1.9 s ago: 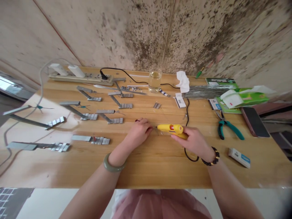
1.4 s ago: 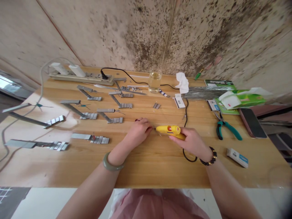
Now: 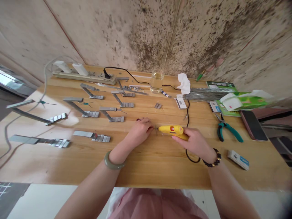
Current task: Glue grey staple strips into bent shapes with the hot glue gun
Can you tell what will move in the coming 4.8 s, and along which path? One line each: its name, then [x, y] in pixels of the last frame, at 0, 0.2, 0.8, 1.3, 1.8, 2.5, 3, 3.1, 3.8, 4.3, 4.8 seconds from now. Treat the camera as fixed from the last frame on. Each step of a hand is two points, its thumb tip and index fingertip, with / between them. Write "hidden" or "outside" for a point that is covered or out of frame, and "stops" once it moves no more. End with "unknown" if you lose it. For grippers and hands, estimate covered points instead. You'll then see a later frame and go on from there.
right hand: [174, 136]/[173, 133] [173, 136]/[173, 133] [173, 136]/[173, 134] [173, 137]/[172, 134] [172, 136]/[172, 133] [172, 136]/[172, 133] [172, 138]/[172, 135] [171, 139]/[171, 136] [171, 138]/[172, 137] [170, 140]/[172, 139] [170, 140]/[172, 139]

